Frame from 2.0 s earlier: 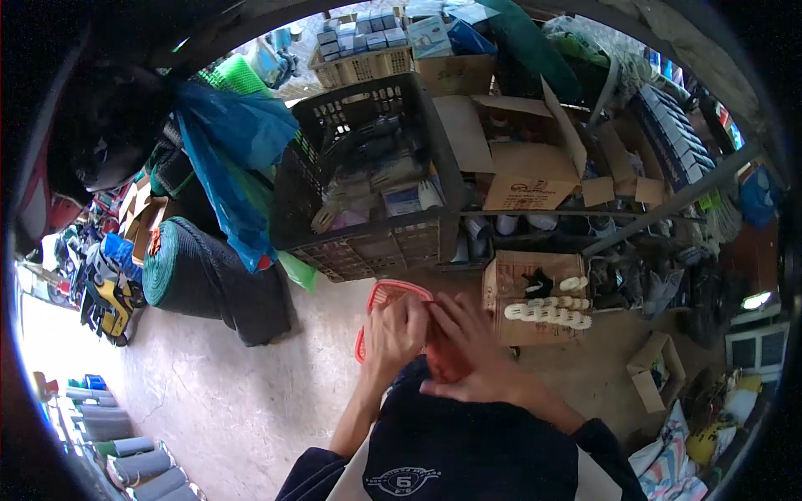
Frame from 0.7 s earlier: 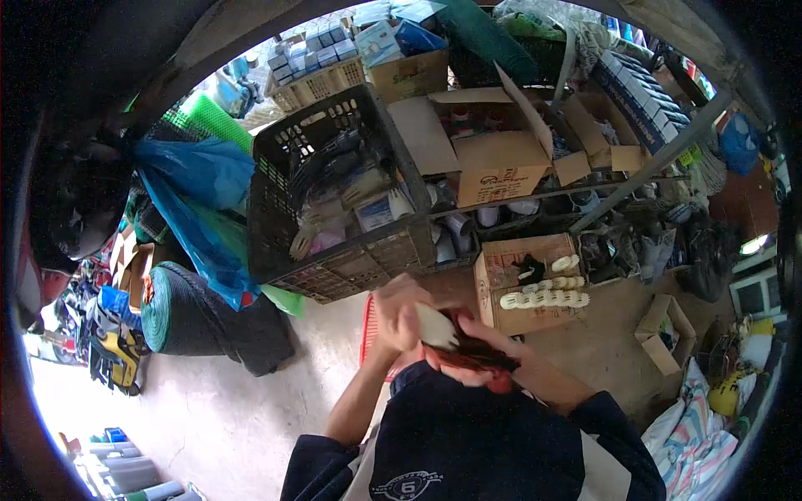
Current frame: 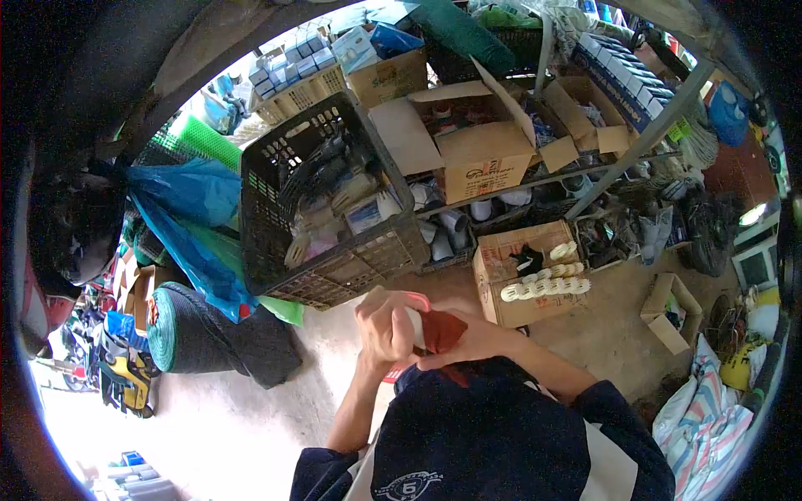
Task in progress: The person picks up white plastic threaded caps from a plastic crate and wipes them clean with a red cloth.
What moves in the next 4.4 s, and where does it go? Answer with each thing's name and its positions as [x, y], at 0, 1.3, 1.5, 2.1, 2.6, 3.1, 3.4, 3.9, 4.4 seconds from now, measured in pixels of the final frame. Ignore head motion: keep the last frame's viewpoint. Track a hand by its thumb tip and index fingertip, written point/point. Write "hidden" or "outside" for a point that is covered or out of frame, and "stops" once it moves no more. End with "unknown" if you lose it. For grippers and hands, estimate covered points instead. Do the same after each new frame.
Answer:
red cloth: [442, 333] [502, 301] [444, 348] [467, 358] [554, 340] [571, 319] [572, 336] [611, 374] [571, 446]
white slotted plastic cap: [412, 327] [362, 302] [390, 307] [471, 318] [525, 323] [563, 313] [576, 313] [531, 249] [526, 272]
left hand: [407, 306]/[415, 303] [373, 303]/[367, 287] [454, 359]/[450, 339] [448, 353]/[452, 334] [527, 320]/[543, 300] [572, 306]/[562, 322] [587, 308]/[572, 323] [533, 257]/[527, 251] [528, 276]/[521, 271]
right hand: [423, 364]/[410, 314] [505, 322]/[497, 289] [454, 352]/[426, 331] [476, 354]/[461, 334] [541, 336]/[532, 339] [574, 322]/[579, 305] [576, 347]/[579, 333] [610, 370]/[610, 369] [567, 443]/[566, 445]

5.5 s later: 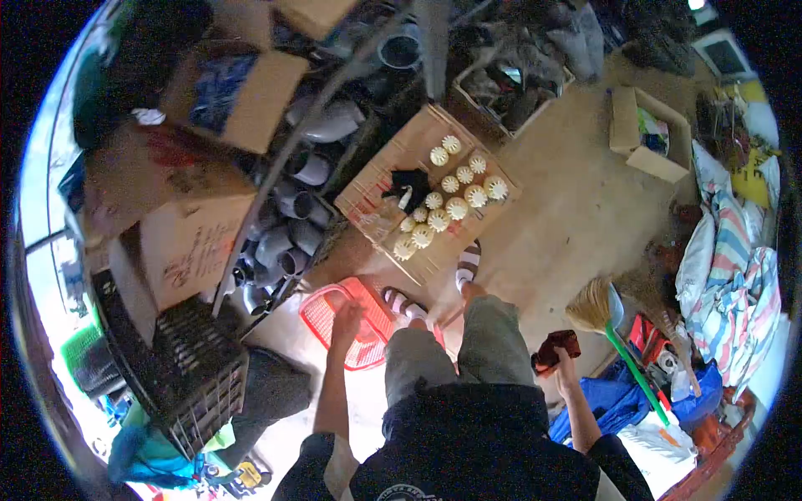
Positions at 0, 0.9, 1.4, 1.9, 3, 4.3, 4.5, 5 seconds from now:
red cloth: [555, 351] [308, 444] [426, 401] [316, 443] outside outside outside outside
white slotted plastic cap: [158, 420] [158, 420] [141, 443] [127, 463] outside outside stops
left hand: [361, 309]/[362, 301] [156, 407]/[147, 393] [178, 392]/[168, 353] [130, 431]/[117, 408] outside/[200, 476] outside/[173, 489] outside/[179, 486] outside/[174, 487]
right hand: [555, 351]/[549, 350] [299, 448]/[288, 422] [455, 415]/[435, 383] [331, 466]/[305, 421] outside outside outside outside

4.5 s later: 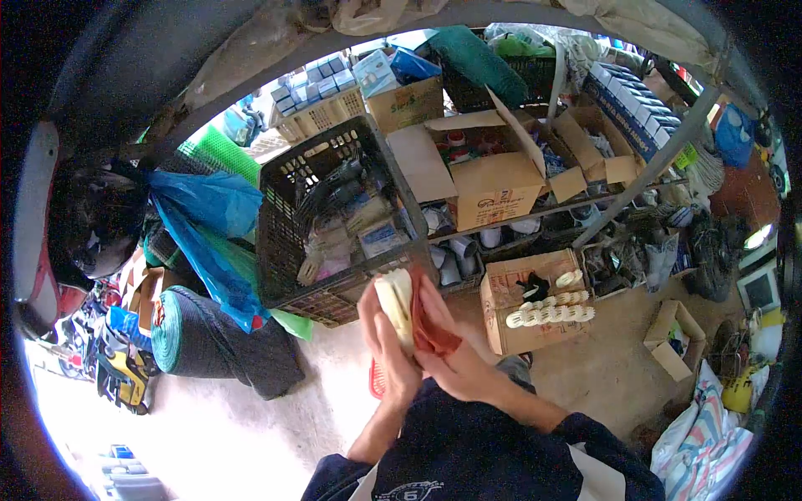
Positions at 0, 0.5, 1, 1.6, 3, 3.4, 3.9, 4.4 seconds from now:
red cloth: [430, 321] [426, 337] [436, 325] [430, 349] [481, 409] [438, 334] [490, 402] [444, 339]
white slotted plastic cap: [397, 307] [390, 302] [404, 313] [390, 325] [465, 382] [420, 331] [462, 382] [423, 344]
left hand: [378, 313]/[377, 282] [359, 306]/[359, 278] [392, 327]/[401, 297] [364, 314]/[368, 289] [416, 327]/[410, 352] [383, 293]/[398, 316] [411, 336]/[404, 352] [411, 302]/[411, 318]
right hand: [415, 352]/[416, 292] [417, 369]/[416, 317] [428, 354]/[420, 303] [418, 377]/[414, 326] [445, 380]/[426, 359] [420, 351]/[432, 313] [470, 363]/[437, 407] [423, 372]/[425, 327]

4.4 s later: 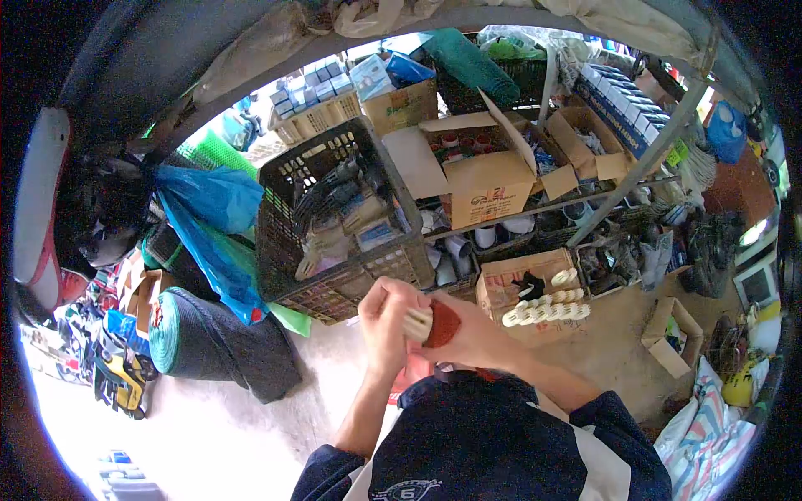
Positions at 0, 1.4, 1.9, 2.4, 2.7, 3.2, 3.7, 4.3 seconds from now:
red cloth: [440, 324] [498, 312] [446, 352] [488, 359] [486, 373] [552, 364] [579, 409] [575, 445]
white slotted plastic cap: [419, 323] [429, 315] [440, 334] [451, 351] [468, 372] [504, 366] [531, 273] [550, 271]
left hand: [406, 285]/[407, 302] [436, 347]/[435, 333] [436, 364]/[426, 339] [447, 343]/[457, 327] [477, 385]/[487, 359] [509, 380]/[518, 359] [541, 277]/[529, 257] [554, 275]/[549, 267]
right hand: [420, 356]/[421, 313] [486, 364]/[473, 297] [450, 337]/[443, 324] [463, 367]/[457, 364] [493, 361]/[492, 351] [554, 377]/[553, 361] [576, 398]/[577, 402] [565, 443]/[569, 446]

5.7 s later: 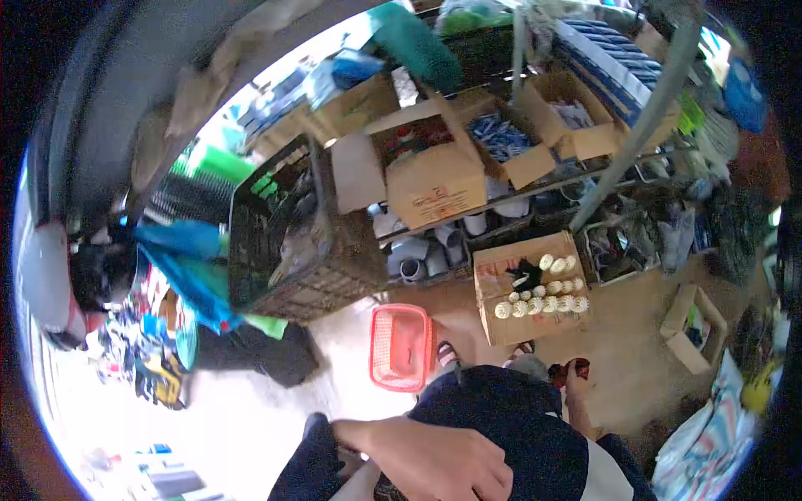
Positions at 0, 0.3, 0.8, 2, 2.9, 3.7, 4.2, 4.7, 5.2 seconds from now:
red cloth: [570, 371] [573, 369] [568, 392] [252, 246] [272, 261] [392, 324] [534, 312] [535, 326] [516, 304]
white slotted plastic cap: hidden hidden hidden hidden hidden [358, 311] [423, 336] [491, 335] [471, 307]
left hand: outside [408, 500]/[416, 490] outside [195, 428]/[191, 425] [190, 433]/[188, 437] [336, 326]/[350, 307] [410, 326]/[434, 332] [495, 330]/[505, 311] [464, 289]/[483, 296]
right hand: [572, 361]/[568, 376] [570, 361]/[578, 362] [556, 382]/[561, 381] [252, 260]/[252, 248] [270, 281]/[275, 264] [365, 319]/[379, 297] [565, 290]/[545, 293] [543, 325]/[533, 318] [551, 307]/[542, 298]

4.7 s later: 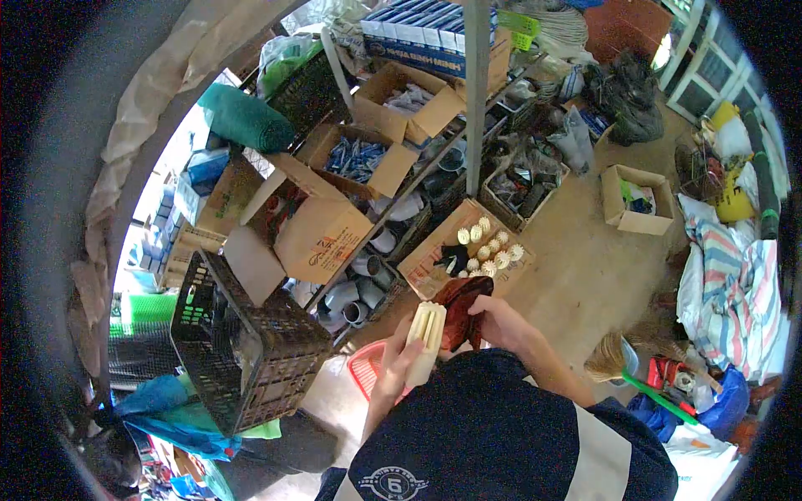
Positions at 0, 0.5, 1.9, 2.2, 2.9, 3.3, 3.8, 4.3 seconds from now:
red cloth: [461, 311] [437, 301] [423, 324] [412, 323] [449, 345] [484, 267] [462, 245] [443, 287]
white slotted plastic cap: [424, 343] [393, 329] [388, 349] [371, 355] [384, 358] [387, 362] [404, 357] [409, 352]
left hand: [420, 339]/[426, 315] [376, 319]/[400, 313] [366, 341]/[396, 324] [351, 350]/[377, 322] [360, 349]/[393, 332] [366, 356]/[398, 337] [380, 353]/[416, 340] [391, 364]/[425, 320]
right hand: [467, 305]/[455, 305] [468, 284]/[458, 281] [442, 314]/[431, 316] [417, 370]/[390, 350] [443, 312]/[444, 300] [474, 252]/[467, 243] [483, 237]/[477, 200] [464, 232]/[436, 225]

